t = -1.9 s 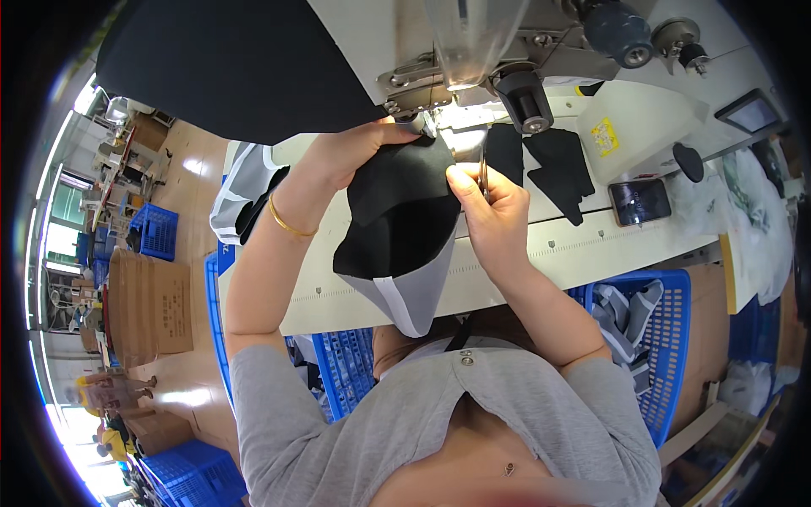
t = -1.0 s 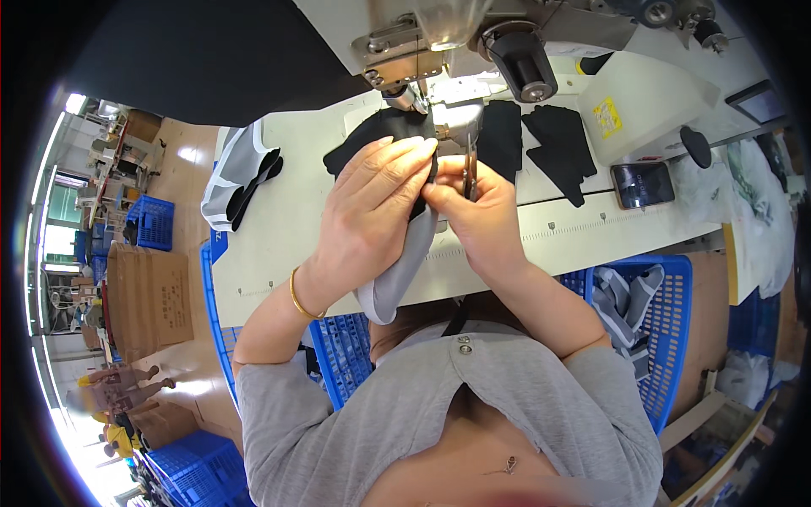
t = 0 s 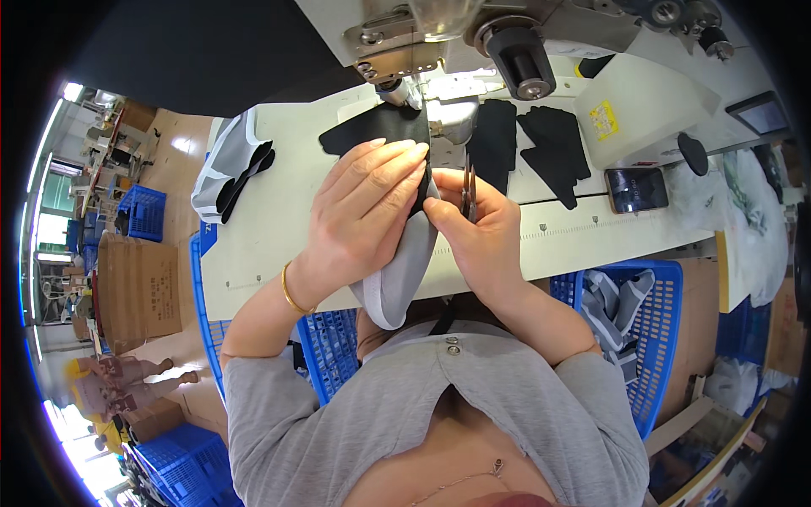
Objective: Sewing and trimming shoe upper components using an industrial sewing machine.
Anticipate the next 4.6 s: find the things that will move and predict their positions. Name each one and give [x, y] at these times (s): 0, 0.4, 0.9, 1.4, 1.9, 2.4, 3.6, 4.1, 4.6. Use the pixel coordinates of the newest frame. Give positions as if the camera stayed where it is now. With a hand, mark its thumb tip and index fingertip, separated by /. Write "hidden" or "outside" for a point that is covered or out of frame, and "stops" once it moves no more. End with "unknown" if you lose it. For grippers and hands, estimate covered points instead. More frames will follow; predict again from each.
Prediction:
grey and black fabric shoe upper: [408, 228] [416, 217] [421, 202] [420, 196] [400, 186] [348, 228] [402, 278] [411, 270] [402, 255]
metal thread snips: [469, 188] [480, 165] [477, 148] [477, 143] [483, 152] [433, 221] [447, 246] [513, 161] [510, 234]
left hand: [409, 193]/[418, 167] [417, 172]/[423, 148] [409, 164]/[420, 139] [410, 155]/[418, 132] [368, 147]/[361, 131] [345, 192]/[348, 179] [395, 269]/[406, 261] [399, 247]/[402, 246] [402, 226]/[396, 222]
right hand: [431, 202]/[425, 180] [442, 175]/[429, 158] [441, 158]/[429, 145] [442, 150]/[432, 141] [445, 150]/[440, 142] [407, 212]/[411, 169] [425, 261]/[431, 236] [484, 168]/[496, 163] [465, 235]/[476, 232]

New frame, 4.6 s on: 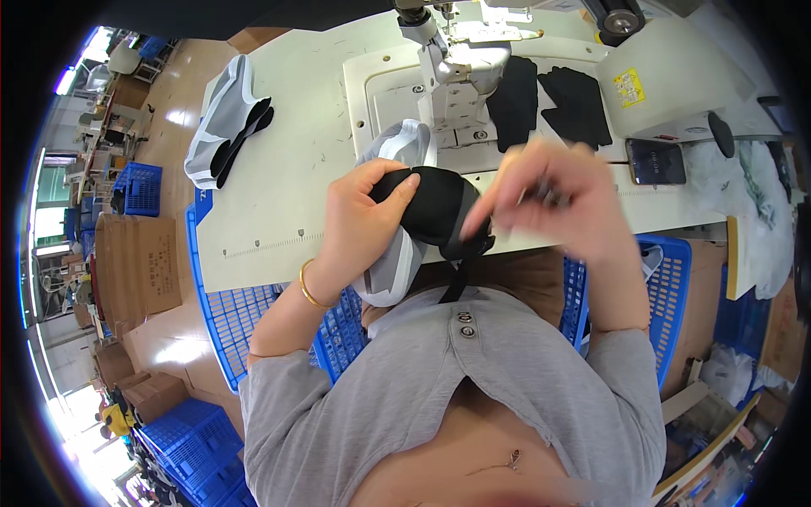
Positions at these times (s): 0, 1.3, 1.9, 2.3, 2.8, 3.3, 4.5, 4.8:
grey and black fabric shoe upper: [416, 213] [430, 222] [434, 221] [429, 214] [384, 131] [390, 104] [386, 90] [373, 90]
metal thread snips: [545, 193] [488, 176] [503, 170] [510, 164] [499, 124] [509, 103] [500, 105] [493, 105]
left hand: [416, 181]/[409, 177] [426, 185]/[426, 184] [419, 186]/[420, 182] [415, 178]/[415, 172] [425, 70]/[427, 62] unknown
right hand: [494, 191]/[506, 188] [460, 187]/[470, 188] [474, 185]/[481, 186] [472, 180]/[474, 173] [457, 125]/[447, 127] [466, 100]/[458, 102] [459, 102]/[452, 111] [454, 102]/[449, 110]

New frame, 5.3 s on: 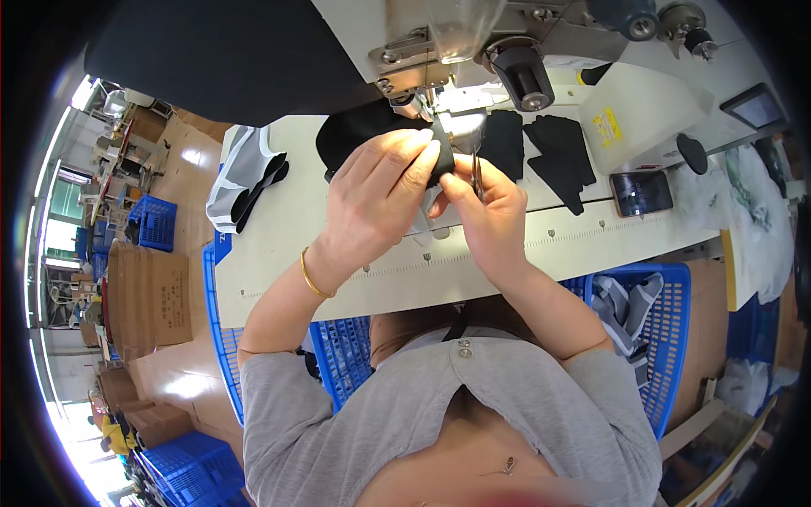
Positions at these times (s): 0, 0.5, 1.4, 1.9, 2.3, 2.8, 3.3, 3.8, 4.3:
grey and black fabric shoe upper: [361, 137] [373, 136] [366, 132] [402, 211] [403, 218] [400, 216] [399, 216] [361, 139] [291, 201]
metal thread snips: [478, 177] [474, 182] [464, 174] [458, 163] [460, 162] [455, 164] [452, 164] [379, 210] [366, 225]
left hand: [420, 180]/[431, 147] [427, 187]/[443, 161] [415, 188]/[429, 153] [413, 174]/[425, 136] [415, 170]/[422, 134] [409, 152]/[420, 127] [403, 144]/[415, 124] [366, 110]/[370, 113] [273, 187]/[279, 160]
right hand: [446, 177]/[435, 165] [446, 183]/[431, 180] [434, 174]/[420, 178] [430, 162]/[412, 147] [429, 166]/[413, 142] [427, 172]/[410, 139] [425, 172]/[409, 141] [385, 219]/[376, 194] [374, 226]/[366, 200]

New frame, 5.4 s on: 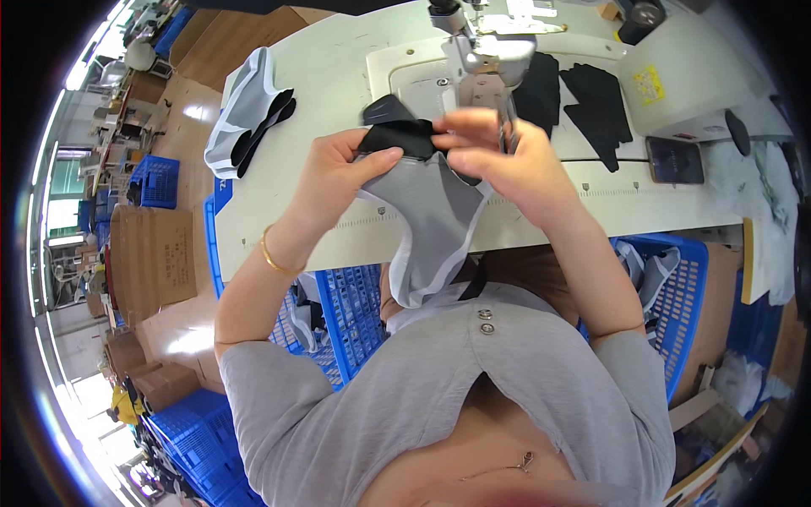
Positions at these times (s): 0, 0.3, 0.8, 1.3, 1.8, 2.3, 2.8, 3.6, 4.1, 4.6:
grey and black fabric shoe upper: [424, 196] [433, 225] [434, 222] [435, 224] [439, 231] [443, 235] [443, 229] [426, 159] [430, 156] [423, 154]
metal thread snips: [507, 129] [470, 160] [487, 174] [500, 220] [504, 215] [495, 217] [501, 217] [540, 114] [544, 101] [538, 98]
left hand: [397, 157]/[399, 156] [418, 183]/[419, 176] [417, 182]/[417, 171] [397, 183]/[411, 180] [414, 198]/[417, 191] [423, 210]/[420, 194] [419, 186]/[415, 182] [441, 51]/[437, 44] [447, 43]/[436, 29] [415, 59]/[409, 35]
right hand: [457, 139]/[447, 118] [438, 176]/[441, 181] [443, 192]/[462, 200] [472, 214]/[458, 195] [477, 222]/[453, 188] [455, 220]/[458, 207] [467, 212]/[472, 202] [488, 110]/[481, 118] [493, 95]/[485, 106] [489, 94]/[483, 106]

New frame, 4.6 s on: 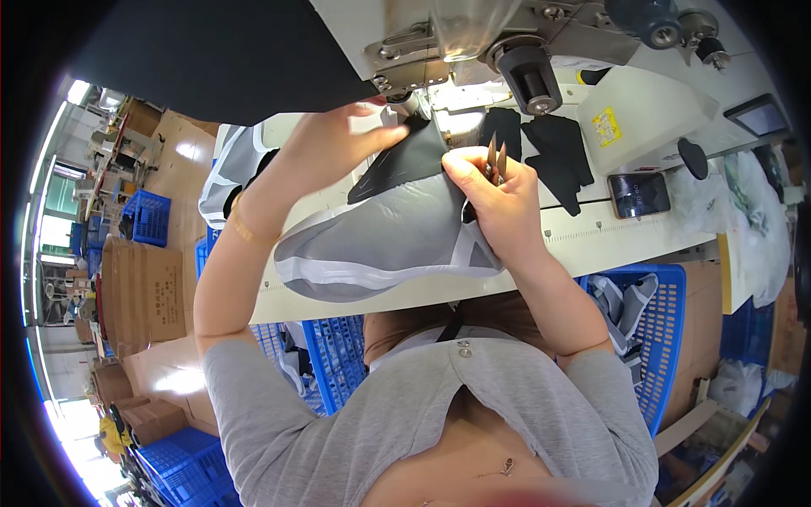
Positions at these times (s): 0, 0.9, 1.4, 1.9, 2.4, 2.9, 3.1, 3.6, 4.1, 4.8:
grey and black fabric shoe upper: [395, 218] [416, 218] [419, 219] [421, 219] [417, 221] [420, 219] [415, 223] [416, 218] stops
metal thread snips: [495, 162] [491, 189] [491, 188] [488, 192] [489, 194] [488, 194] [488, 197] [489, 188] [487, 181] [489, 177]
left hand: [388, 130]/[384, 107] [424, 189]/[433, 157] [429, 183]/[444, 157] [426, 195]/[435, 170] [427, 186]/[438, 157] [421, 193]/[435, 163] [424, 201]/[435, 166] [425, 186]/[434, 156] [428, 170]/[436, 149] [424, 182]/[434, 150]
right hand: [450, 163]/[447, 173] [453, 183]/[442, 190] [454, 183]/[443, 189] [452, 186]/[440, 192] [452, 190]/[441, 196] [452, 191]/[442, 196] [450, 192]/[440, 197] [450, 183]/[440, 190] [450, 176]/[440, 186] [451, 173]/[440, 181]

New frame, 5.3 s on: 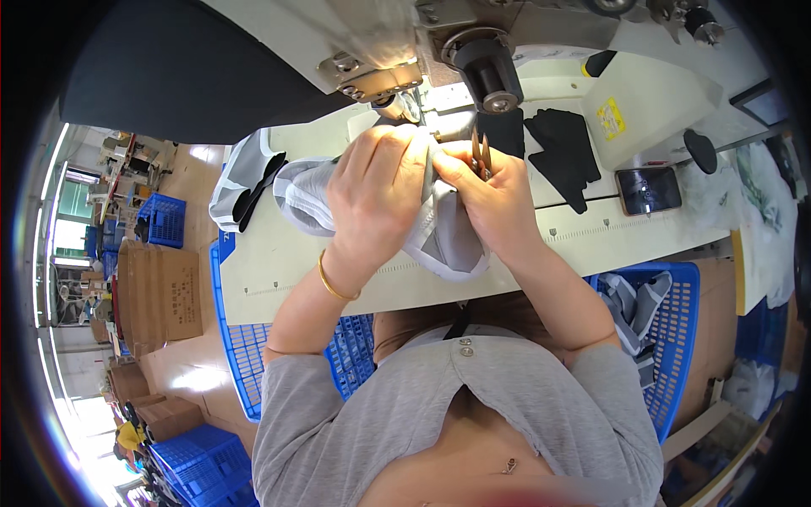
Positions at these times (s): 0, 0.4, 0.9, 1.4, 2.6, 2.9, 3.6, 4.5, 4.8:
grey and black fabric shoe upper: [405, 205] [383, 197] [385, 191] [380, 186] [401, 291] [403, 282] [410, 272] [402, 283] [401, 286]
metal thread snips: [482, 155] [489, 151] [491, 144] [492, 149] [462, 251] [470, 219] [489, 202] [493, 260] [484, 248]
left hand: [417, 171]/[418, 144] [409, 168]/[420, 145] [405, 163]/[418, 139] [414, 257]/[393, 222] [403, 242]/[380, 184] [442, 272]/[439, 257] [446, 242]/[446, 255] [437, 254]/[434, 253] [438, 256]/[436, 250]
right hand: [441, 159]/[433, 169] [447, 159]/[438, 160] [448, 150]/[442, 157] [452, 153]/[448, 163] [441, 253]/[443, 242] [448, 221]/[449, 242] [456, 208]/[452, 215] [469, 263]/[451, 252] [454, 251]/[458, 249]

